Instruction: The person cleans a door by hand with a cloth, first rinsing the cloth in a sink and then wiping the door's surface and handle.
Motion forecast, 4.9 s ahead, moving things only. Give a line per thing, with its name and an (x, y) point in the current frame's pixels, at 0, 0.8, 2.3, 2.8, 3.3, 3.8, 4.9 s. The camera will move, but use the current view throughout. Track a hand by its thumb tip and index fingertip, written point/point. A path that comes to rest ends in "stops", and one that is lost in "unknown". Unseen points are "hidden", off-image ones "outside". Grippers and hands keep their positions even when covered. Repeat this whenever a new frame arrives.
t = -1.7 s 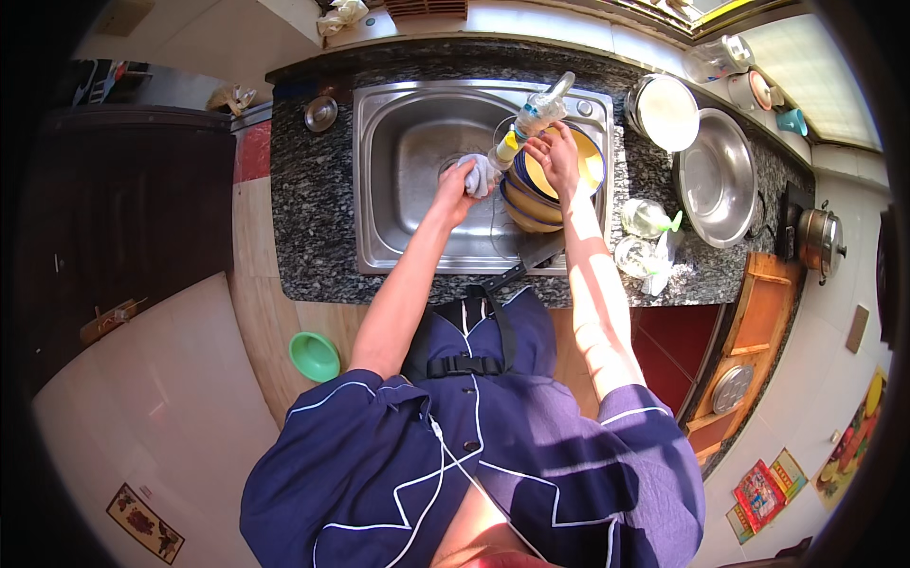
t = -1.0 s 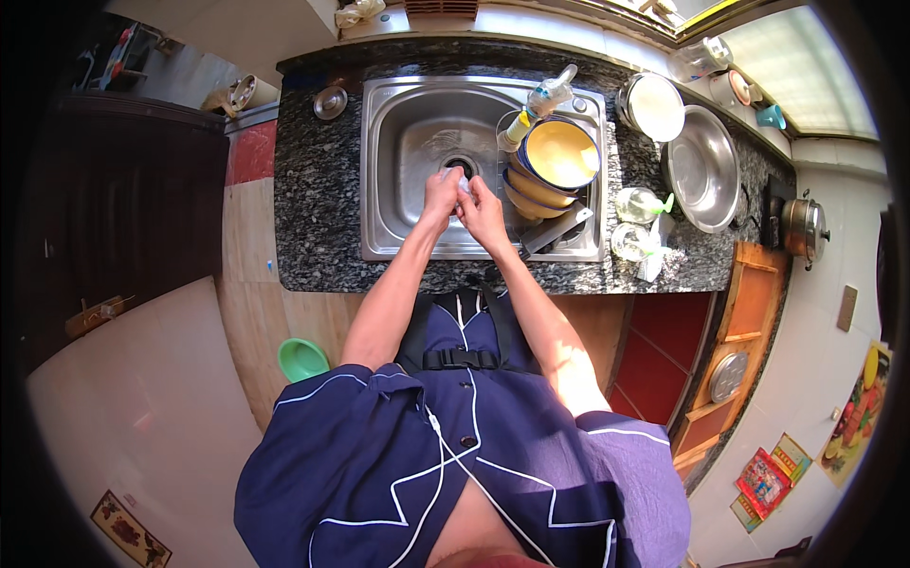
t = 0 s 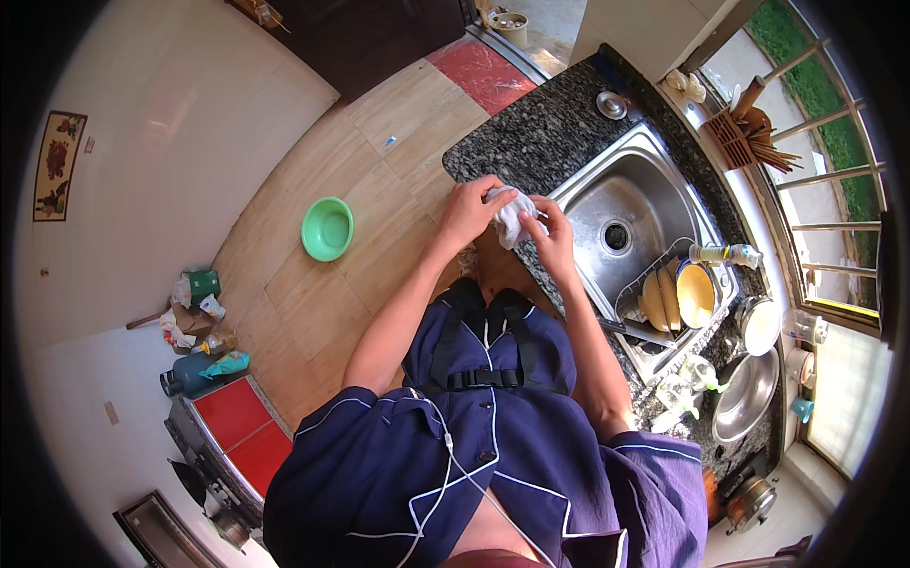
white cleaning cloth: (512, 216) (319, 171) (277, 48) (278, 42) (279, 56) (302, 70) (387, 51)
dark brown door with brass handle: (363, 35) (363, 35) (363, 35) outside outside outside outside
left hand: (515, 196)/(506, 197) (303, 168)/(310, 181) (274, 45)/(273, 45) (278, 37)/(274, 29) (280, 45)/(273, 37) (297, 62)/(290, 48) (378, 51)/(385, 53)
right hand: (523, 215)/(526, 206) (327, 156)/(331, 156) (271, 52)/(277, 49) (270, 44)/(276, 41) (275, 53)/(279, 50) (301, 67)/(306, 65) (388, 49)/(396, 50)

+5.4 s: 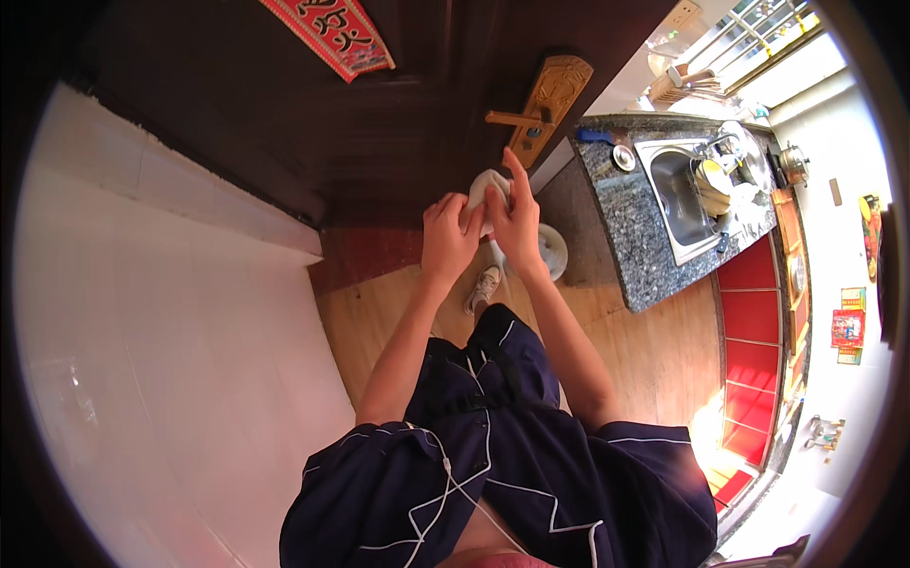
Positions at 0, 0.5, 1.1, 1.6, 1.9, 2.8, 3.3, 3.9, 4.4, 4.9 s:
white cleaning cloth: (488, 196) (473, 82) (474, 82) (471, 89) (461, 76) (449, 93) (459, 131) (404, 121) (366, 137) (294, 168)
dark brown door with brass handle: (384, 114) (404, 34) (382, 16) (373, 20) outside stops
left hand: (478, 205)/(470, 206) (475, 87)/(469, 90) (469, 68)/(467, 69) (466, 63)/(464, 66) (455, 56)/(451, 66) (460, 101)/(462, 93) (456, 118)/(456, 120) (389, 113)/(371, 121) (350, 147)/(334, 154) (279, 183)/(259, 195)
right hand: (492, 191)/(507, 155) (482, 82)/(483, 71) (475, 76)/(470, 54) (473, 71)/(470, 57) (468, 52)/(466, 33) (455, 72)/(443, 52) (480, 120)/(485, 128) (425, 127)/(433, 115) (384, 122)/(387, 106) (318, 160)/(300, 140)

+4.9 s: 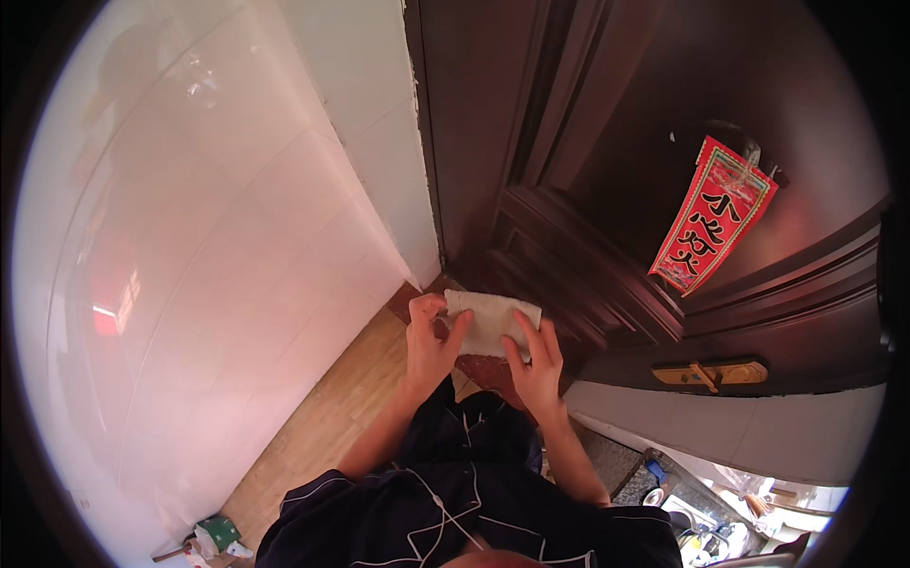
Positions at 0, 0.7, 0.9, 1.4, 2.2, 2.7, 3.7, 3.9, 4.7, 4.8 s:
white cleaning cloth: (491, 322) (487, 83) (491, 87) (500, 33) (485, 22) (487, 49) (551, 114) (583, 63) (530, 68) (510, 105)
left hand: (467, 311)/(445, 302) (471, 77)/(470, 65) (472, 104)/(475, 80) (516, 56)/(500, 17) (493, 58)/(472, 14) (499, 80)/(479, 37) (559, 139)/(566, 111) (582, 100)/(593, 68) (535, 101)/(522, 59) (519, 127)/(507, 88)
right hand: (510, 338)/(519, 313) (526, 102)/(517, 69) (531, 101)/(520, 75) (501, 84)/(502, 52) (487, 56)/(490, 30) (492, 84)/(492, 58) (552, 147)/(565, 122) (576, 113)/(590, 80) (525, 119)/(529, 83) (510, 145)/(514, 114)

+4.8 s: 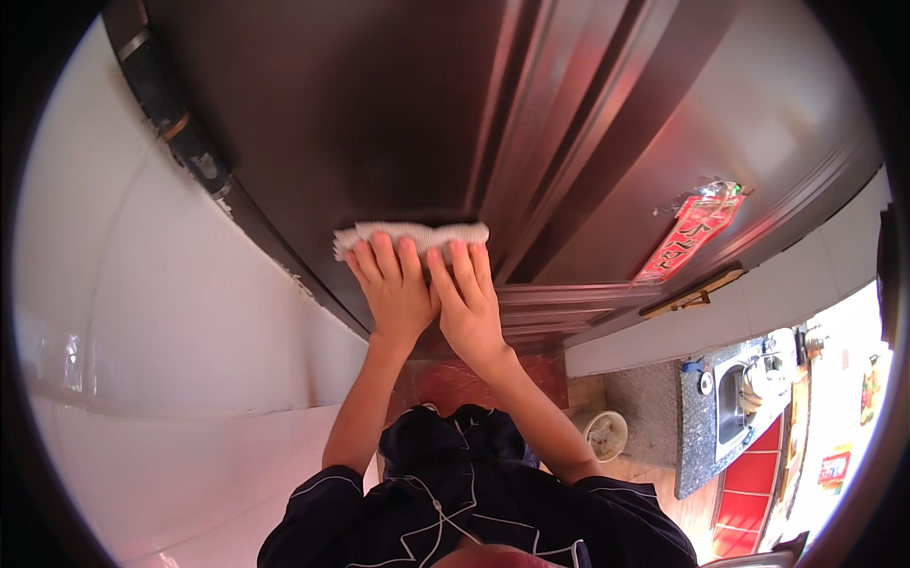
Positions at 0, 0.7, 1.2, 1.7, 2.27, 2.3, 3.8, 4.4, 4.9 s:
white cleaning cloth: (412, 239) (376, 245) (398, 284) (406, 265) (369, 198) (367, 198) (575, 194) (599, 182) (627, 162)
left hand: (435, 255)/(403, 227) (405, 256)/(357, 229) (385, 300)/(374, 258) (376, 276)/(370, 252) (364, 248)/(343, 198) (362, 245)/(339, 194) (563, 229)/(562, 192) (588, 204)/(606, 147) (629, 202)/(621, 157)
right hand: (440, 280)/(428, 250) (423, 267)/(434, 234) (411, 302)/(416, 288) (420, 308)/(406, 274) (380, 255)/(366, 222) (378, 252)/(362, 221) (588, 248)/(592, 207) (710, 350)/(742, 285) (636, 232)/(646, 183)

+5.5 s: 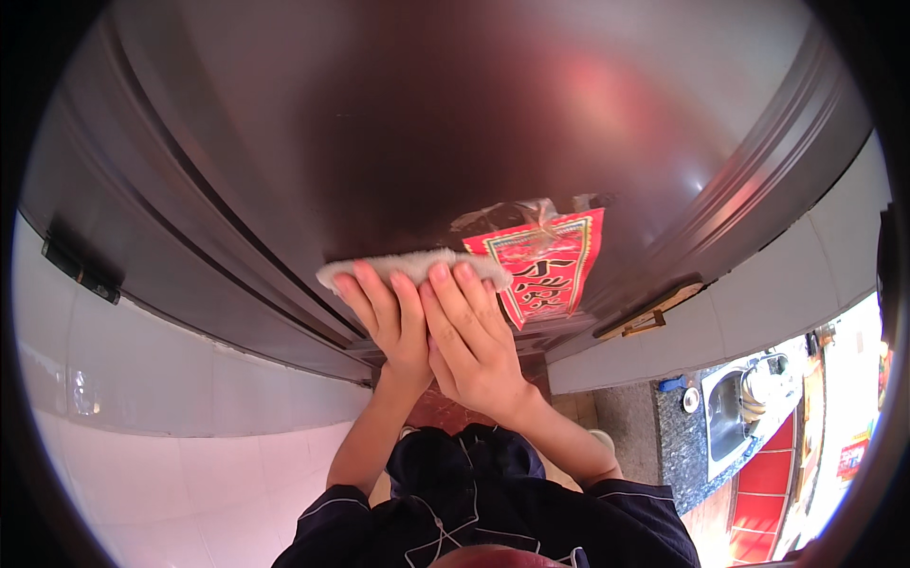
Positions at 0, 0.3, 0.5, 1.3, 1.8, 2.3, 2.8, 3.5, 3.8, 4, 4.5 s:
white cleaning cloth: (414, 271) (457, 253) (488, 260) (528, 295) (601, 226) (631, 214) (637, 245) (703, 218) (699, 255) (730, 224) (725, 233)
left hand: (439, 301)/(400, 267) (485, 290)/(457, 248) (513, 295)/(498, 255) (545, 317)/(550, 293) (614, 264)/(622, 226) (648, 252)/(651, 213) (642, 269)/(643, 238) (711, 252)/(720, 223) (702, 274)/(712, 251) (734, 253)/(743, 227) (722, 259)/(733, 234)
right hand: (437, 334)/(425, 288) (491, 329)/(487, 278) (516, 332)/(518, 283) (543, 355)/(551, 319) (610, 301)/(623, 248) (645, 283)/(656, 230) (647, 301)/(653, 259) (708, 279)/(723, 239) (702, 295)/(717, 262) (732, 273)/(748, 240) (725, 281)/(744, 245)

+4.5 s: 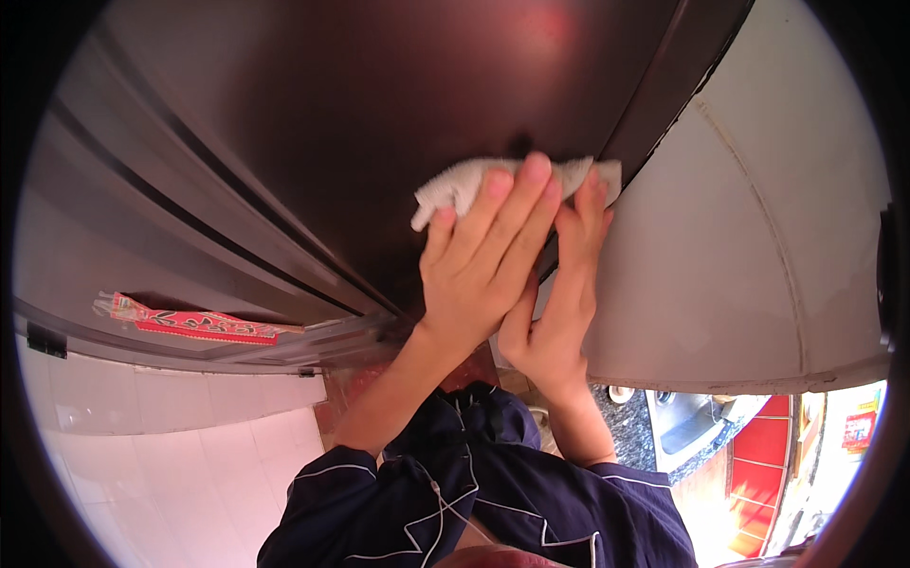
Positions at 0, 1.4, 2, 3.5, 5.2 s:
white cleaning cloth: (513, 186) (488, 256) (418, 292) (349, 328) (203, 330)
left hand: (520, 234)/(537, 184) (493, 299)/(506, 258) (425, 322)/(423, 293) (363, 352)/(353, 329) (215, 360)/(204, 333)
right hand: (531, 271)/(556, 202) (497, 307)/(520, 260) (424, 340)/(428, 300) (359, 363)/(349, 337) (208, 370)/(205, 330)

